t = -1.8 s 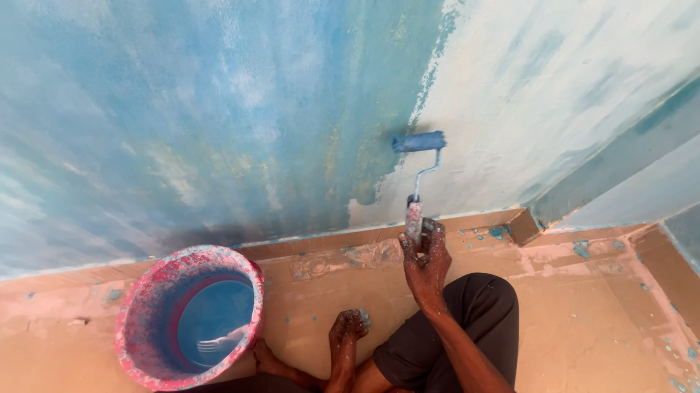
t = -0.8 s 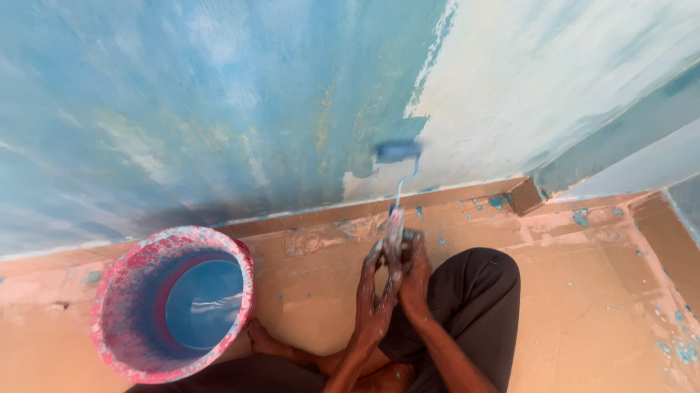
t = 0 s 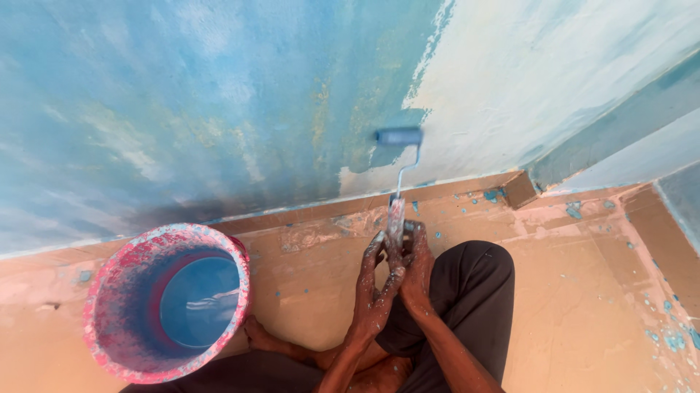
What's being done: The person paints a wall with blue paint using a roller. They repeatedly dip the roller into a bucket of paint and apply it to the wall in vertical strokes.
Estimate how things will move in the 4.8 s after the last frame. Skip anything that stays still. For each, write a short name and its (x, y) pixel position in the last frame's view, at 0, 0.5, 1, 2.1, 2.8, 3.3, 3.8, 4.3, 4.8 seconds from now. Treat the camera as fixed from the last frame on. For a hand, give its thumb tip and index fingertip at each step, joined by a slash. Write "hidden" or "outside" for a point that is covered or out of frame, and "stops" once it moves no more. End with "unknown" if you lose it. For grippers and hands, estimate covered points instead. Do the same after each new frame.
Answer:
small paint roller: (398, 199) (404, 193) (411, 187) (388, 210) (389, 213) (377, 233) (369, 233) (374, 229) (368, 220)
left hand: (398, 273)/(381, 243) (406, 282)/(382, 245) (411, 276)/(388, 236) (394, 268)/(381, 248) (396, 268)/(385, 248) (383, 267)/(379, 264) (381, 268)/(372, 256) (383, 258)/(370, 248) (379, 251)/(366, 243)
right hand: (391, 244)/(399, 232) (400, 246)/(410, 231) (400, 234)/(413, 225) (388, 254)/(400, 240) (393, 259)/(401, 249) (385, 274)/(391, 261) (379, 263)/(380, 254) (396, 248)/(375, 257) (386, 247)/(374, 245)

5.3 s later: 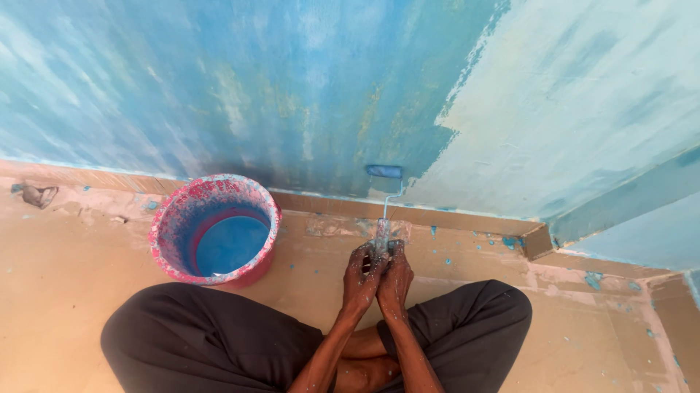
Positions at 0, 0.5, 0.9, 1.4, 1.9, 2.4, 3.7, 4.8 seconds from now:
small paint roller: (384, 219) (386, 222) (381, 234) (379, 241) (380, 242) (378, 244) (372, 245) (396, 239)
left hand: (384, 259)/(373, 247) (383, 265)/(376, 251) (382, 269)/(375, 258) (382, 273)/(373, 264) (383, 273)/(375, 264) (380, 276)/(373, 269) (370, 276)/(366, 271) (397, 272)/(391, 265)
right hand: (388, 249)/(382, 247) (380, 259)/(387, 252) (379, 266)/(385, 261) (380, 268)/(383, 269) (380, 271)/(385, 270) (375, 270)/(383, 267) (371, 267)/(377, 263) (395, 266)/(399, 263)

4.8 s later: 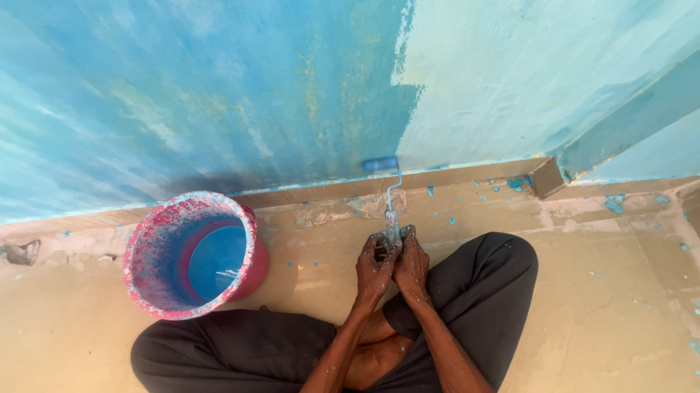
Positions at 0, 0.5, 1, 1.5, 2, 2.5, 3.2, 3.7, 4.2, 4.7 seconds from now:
small paint roller: (390, 211) (392, 214) (391, 218) (393, 216) (402, 163) (406, 151) (413, 132) (418, 123) (412, 166) (418, 132)
left hand: (398, 246)/(391, 239) (397, 246)/(393, 241) (396, 248)/(393, 243) (397, 246)/(395, 243) (407, 217)/(397, 196) (410, 209)/(401, 189) (413, 202)/(402, 174) (423, 198)/(410, 171) (420, 226)/(409, 197) (424, 207)/(411, 176)
right hand: (395, 239)/(399, 234) (398, 242)/(407, 228) (398, 244)/(403, 236) (395, 245)/(407, 235) (400, 207)/(411, 198) (401, 201)/(414, 188) (405, 189)/(420, 174) (412, 179)/(426, 166) (413, 211)/(421, 198) (416, 188)/(426, 172)

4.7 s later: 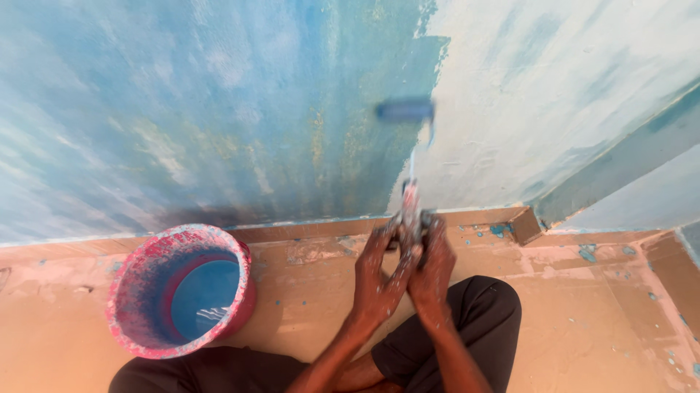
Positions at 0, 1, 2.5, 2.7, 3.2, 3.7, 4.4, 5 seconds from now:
small paint roller: (411, 181) (397, 216) (397, 214) (400, 205) (430, 135) (437, 100) (445, 83) (465, 68)
left hand: (416, 251)/(404, 221) (405, 273)/(394, 248) (400, 259)/(393, 245) (402, 251)/(394, 235) (429, 228)/(408, 186) (441, 233)/(417, 176) (444, 228)/(417, 172) (460, 229)/(434, 164)
right hand: (408, 232)/(418, 218) (395, 260)/(402, 248) (399, 274)/(408, 247) (404, 265)/(414, 239) (428, 215)/(437, 185) (425, 187)/(438, 158) (428, 185)/(445, 157) (448, 182)/(465, 156)

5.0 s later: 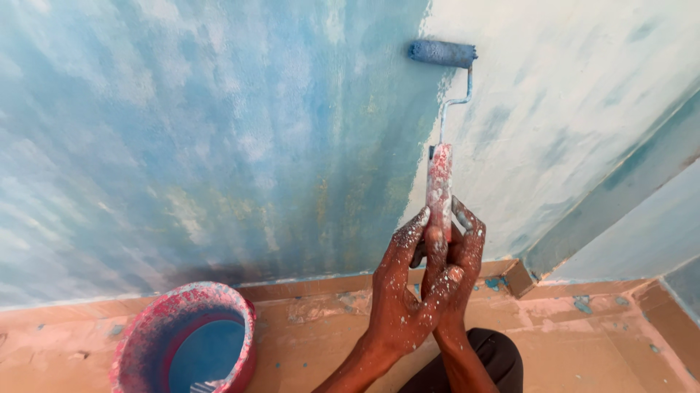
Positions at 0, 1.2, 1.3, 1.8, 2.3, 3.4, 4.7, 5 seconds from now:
small paint roller: (442, 146) (435, 142) (445, 106) (428, 168) (437, 160) (487, 26) (477, 26) outside
left hand: (450, 276)/(424, 221) (455, 278)/(423, 214) (460, 247)/(428, 183) (454, 288)/(424, 229) (467, 283)/(432, 218) (501, 198)/(463, 120) (504, 192)/(460, 107) (547, 87)/outside
right hand: (437, 237)/(450, 214) (436, 236)/(450, 207) (440, 209)/(457, 177) (434, 257)/(446, 226) (444, 246)/(457, 217) (478, 152)/(492, 115) (468, 147)/(491, 107) (508, 29)/outside

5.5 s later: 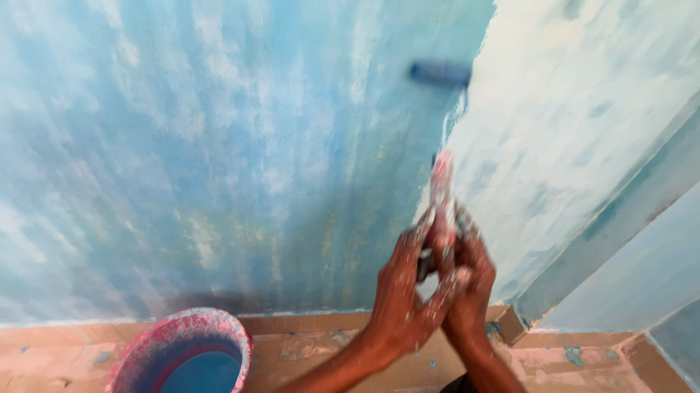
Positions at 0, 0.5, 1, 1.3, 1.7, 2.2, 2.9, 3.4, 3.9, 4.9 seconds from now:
small paint roller: (443, 154) (476, 53) (494, 20) (442, 102) (466, 37) (453, 86) outside outside outside outside
left hand: (463, 270)/(432, 206) (497, 200)/(459, 126) (516, 131)/(472, 65) (462, 230)/(428, 162) (469, 177)/(440, 115) (473, 232)/(435, 163) (524, 136)/(467, 59) (566, 66)/outside (570, 22)/outside (533, 120)/(476, 43)
right hand: (436, 240)/(452, 207) (469, 153)/(487, 121) (484, 85)/(500, 48) (432, 192)/(454, 160) (448, 130)/(469, 97) (445, 173)/(466, 138) (472, 83)/(496, 49) (513, 6)/outside outside (484, 64)/(505, 24)

